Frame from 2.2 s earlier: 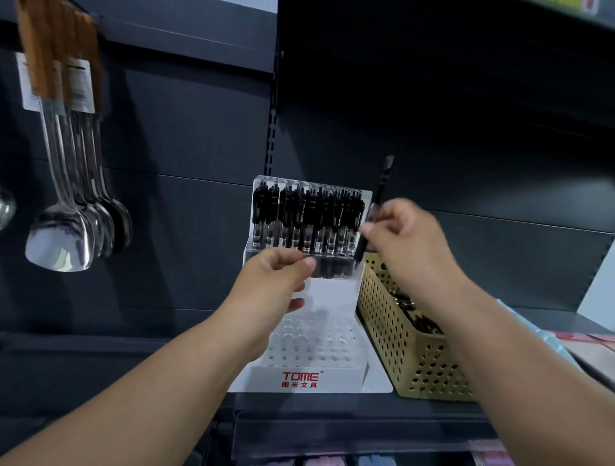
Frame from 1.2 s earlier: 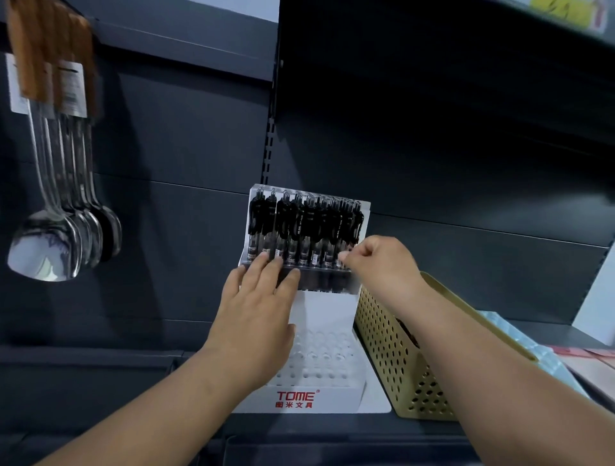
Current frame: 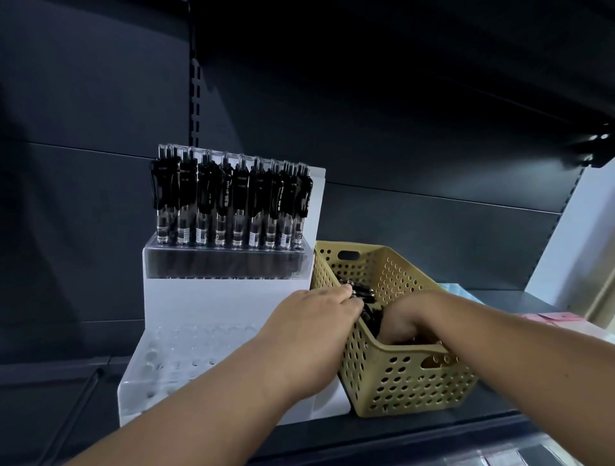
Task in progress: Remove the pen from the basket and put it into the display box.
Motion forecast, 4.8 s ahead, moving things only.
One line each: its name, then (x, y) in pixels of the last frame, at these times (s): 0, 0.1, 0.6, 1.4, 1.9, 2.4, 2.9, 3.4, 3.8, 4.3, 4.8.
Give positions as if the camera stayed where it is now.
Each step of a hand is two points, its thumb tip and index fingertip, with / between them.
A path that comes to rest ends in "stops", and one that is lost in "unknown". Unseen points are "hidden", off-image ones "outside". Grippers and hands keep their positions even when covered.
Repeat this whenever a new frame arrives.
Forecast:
bunch of black pens: (375, 317) (375, 318) (398, 291) (384, 279) (228, 324) (163, 316) (173, 331) (195, 333) (186, 338) (187, 334) (176, 346)
black gel pen: hidden hidden hidden hidden hidden (244, 391) (268, 281) (352, 206) (333, 177) (318, 192) (304, 209)
left hand: (319, 317)/(369, 280) (320, 318)/(370, 280) (323, 315)/(367, 288) (323, 290)/(346, 296) (240, 273)/(243, 292) (168, 266)/(168, 274) (175, 270)/(181, 275) (210, 278)/(216, 283) (208, 284)/(215, 286) (213, 283)/(217, 286) (203, 292)/(208, 294)
right hand: (378, 356)/(392, 368) (379, 357)/(391, 363) (379, 297)/(384, 292) (339, 221)/(349, 224) (164, 359)/(191, 271) (211, 265)/(199, 290) (287, 239)/(301, 256) (336, 236)/(323, 225) (317, 210)/(312, 209) (305, 221)/(310, 205) (298, 199)/(309, 207)

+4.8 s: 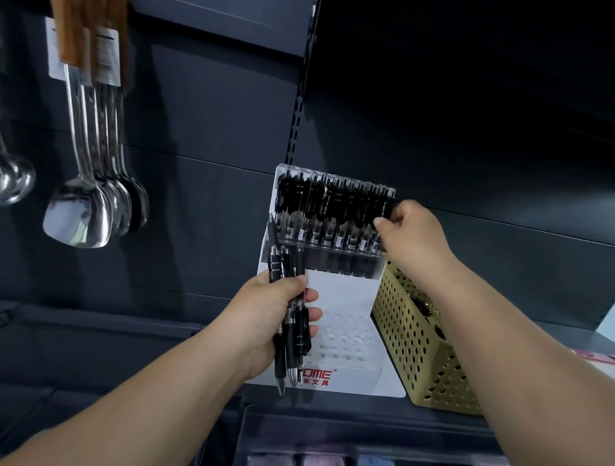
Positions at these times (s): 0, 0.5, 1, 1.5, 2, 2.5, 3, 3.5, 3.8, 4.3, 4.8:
bunch of black pens: (287, 312) (260, 321) (222, 341) (226, 339) (212, 336) (200, 336) (203, 340) (205, 341) (210, 337) (222, 338) (213, 332)
black gel pen: hidden hidden (244, 322) (244, 319) (312, 246) (289, 260) (276, 279) (272, 280) (265, 284) (267, 279) (267, 279)
black gel pen: hidden hidden hidden hidden hidden hidden hidden hidden hidden (237, 328) (318, 256)
left hand: (309, 277)/(310, 279) (285, 283)/(287, 286) (256, 296)/(253, 299) (255, 298)/(255, 304) (233, 289)/(231, 292) (226, 298)/(222, 300) (233, 297)/(227, 302) (236, 299)/(230, 304) (241, 295)/(233, 301) (247, 290)/(256, 307) (238, 287)/(235, 295)
right hand: (377, 214)/(385, 222) (321, 245)/(316, 243) (240, 341)/(231, 327) (257, 326)/(247, 322) (296, 246)/(296, 250) (288, 250)/(294, 258) (271, 268)/(283, 269) (266, 277)/(276, 280) (271, 271)/(269, 275) (251, 343)/(231, 327) (319, 245)/(332, 263)

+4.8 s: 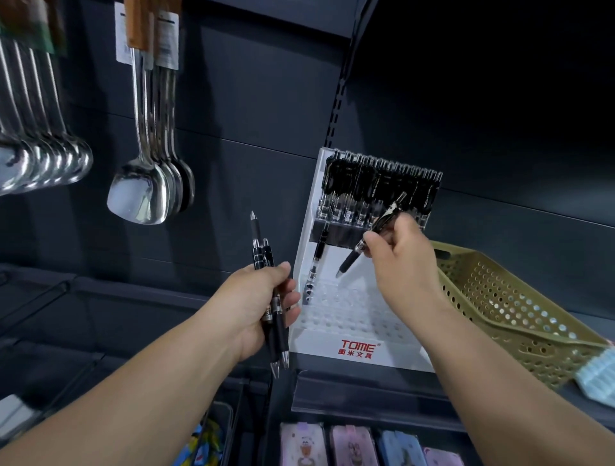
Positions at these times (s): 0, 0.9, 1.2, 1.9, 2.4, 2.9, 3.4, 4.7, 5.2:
bunch of black pens: (271, 303) (272, 309) (274, 310) (295, 292) (298, 292) (299, 292) (300, 297) hidden hidden
black gel pen: (371, 235) (330, 260) (328, 262) (334, 258) stops
black gel pen: hidden hidden hidden (302, 288) (379, 232) (348, 254) (342, 262) stops
black gel pen: hidden hidden hidden hidden (302, 298) (302, 299) (302, 302) (365, 242) (378, 246)
black gel pen: hidden hidden hidden hidden hidden hidden hidden (320, 249) (310, 259)
left hand: (293, 263)/(291, 270) (296, 262)/(291, 281) (301, 262)/(293, 280) (297, 232)/(304, 269) (305, 235)/(308, 271) (308, 236)/(312, 269) (310, 240)/(311, 272) (310, 209)/(316, 258) (298, 230)/(308, 269)
right hand: (370, 226)/(383, 242) (328, 254)/(339, 256) (322, 258)/(336, 263) (305, 285)/(314, 295) (365, 246)/(367, 231) (339, 265)/(347, 270) (346, 253)/(353, 257) (349, 254)/(347, 246) (371, 249)/(370, 253)

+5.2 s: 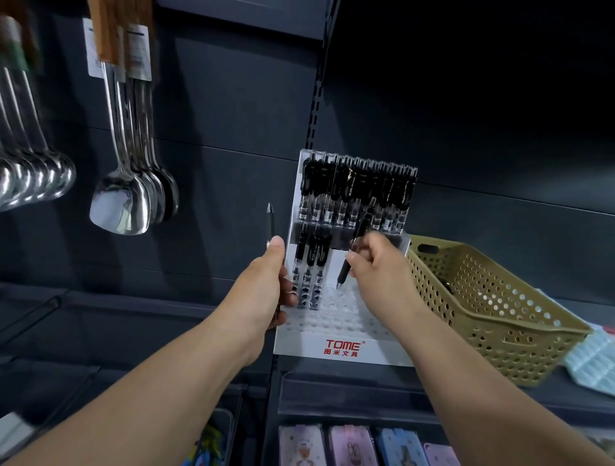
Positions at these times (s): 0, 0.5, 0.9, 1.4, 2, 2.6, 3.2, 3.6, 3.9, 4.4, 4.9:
black gel pen: (357, 244) (338, 265) stops
black gel pen: (272, 261) (277, 263) (277, 264) (300, 262) (397, 237) (355, 262) (346, 265) (352, 259) stops
bunch of black pens: hidden hidden hidden hidden hidden hidden hidden hidden hidden (468, 297) (459, 306)
left hand: (275, 233)/(286, 271) (279, 259)/(291, 275) (282, 266)/(292, 277) (304, 267)/(320, 277) (325, 263)/(325, 280) (309, 292)/(306, 280) (310, 296)/(307, 287) (316, 292)/(311, 279) (382, 278)/(377, 258) (438, 283)/(466, 276) (437, 282)/(462, 281)
right hand: (352, 248)/(351, 252) (330, 269)/(339, 276) (333, 256)/(344, 273) (343, 247)/(343, 248) (384, 244)/(389, 254) (352, 256)/(362, 257) (348, 252)/(355, 269) (357, 258)/(363, 268) (397, 248)/(392, 256) (454, 276)/(463, 285) (432, 302)/(442, 315)

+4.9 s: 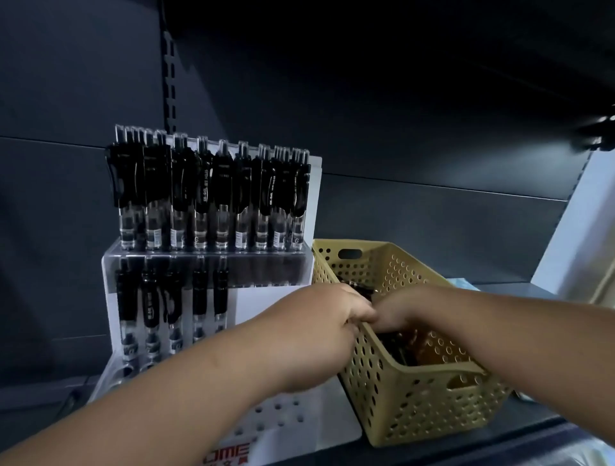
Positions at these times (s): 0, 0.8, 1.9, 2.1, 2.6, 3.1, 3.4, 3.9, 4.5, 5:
bunch of black pens: (389, 336) (427, 293) (589, 269) hidden hidden (111, 425) (77, 423) (0, 418) (18, 360) (3, 385)
black gel pen: hidden hidden hidden hidden hidden hidden hidden (221, 347) (287, 198) (269, 272)
left hand: (356, 313)/(389, 305) (349, 324)/(386, 314) (357, 462)/outside (349, 350)/(346, 435) (248, 298)/(329, 389) (232, 330)/(235, 363) (239, 325)/(239, 343) (195, 319)/(227, 335) (174, 304)/(179, 309) (154, 329)/(142, 347)
right hand: (358, 326)/(372, 341) (374, 288)/(390, 293) (436, 199)/(440, 210) (397, 228)/(405, 230) (208, 359)/(216, 334) (163, 413)/(152, 343) (144, 423)/(141, 362) (157, 422)/(124, 365) (322, 192)/(240, 227) (256, 273)/(263, 290)

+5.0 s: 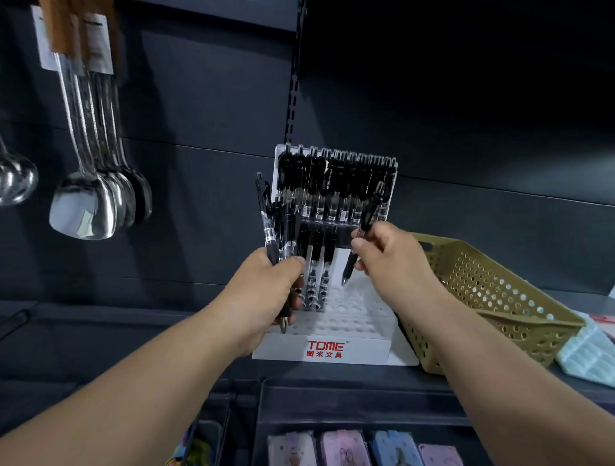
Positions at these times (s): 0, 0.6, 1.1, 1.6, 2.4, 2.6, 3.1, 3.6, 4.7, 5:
bunch of black pens: (281, 252) (285, 257) (286, 259) (290, 258) (294, 252) (277, 251) (278, 260) (282, 266) (300, 255) (284, 249)
black gel pen: (362, 238) (340, 266) stops
black gel pen: hidden hidden hidden (326, 265) (368, 243) (385, 229) (360, 240) (357, 265) stops
black gel pen: hidden hidden hidden hidden hidden hidden hidden hidden (335, 266) (399, 232)
left hand: (303, 258)/(298, 266) (309, 261)/(305, 263) (313, 266)/(311, 264) (326, 260)/(326, 258) (330, 259)/(323, 256) (312, 253)/(301, 260) (302, 247)/(305, 266) (307, 254)/(306, 276) (329, 264)/(332, 266) (311, 261)/(317, 266)
right hand: (356, 237)/(358, 249) (331, 269)/(346, 277) (338, 252)/(349, 267) (328, 249)/(325, 254) (374, 254)/(370, 246) (376, 227)/(386, 234) (351, 242)/(360, 255) (359, 253)/(366, 270) (334, 255)/(336, 264) (408, 219)/(406, 218)

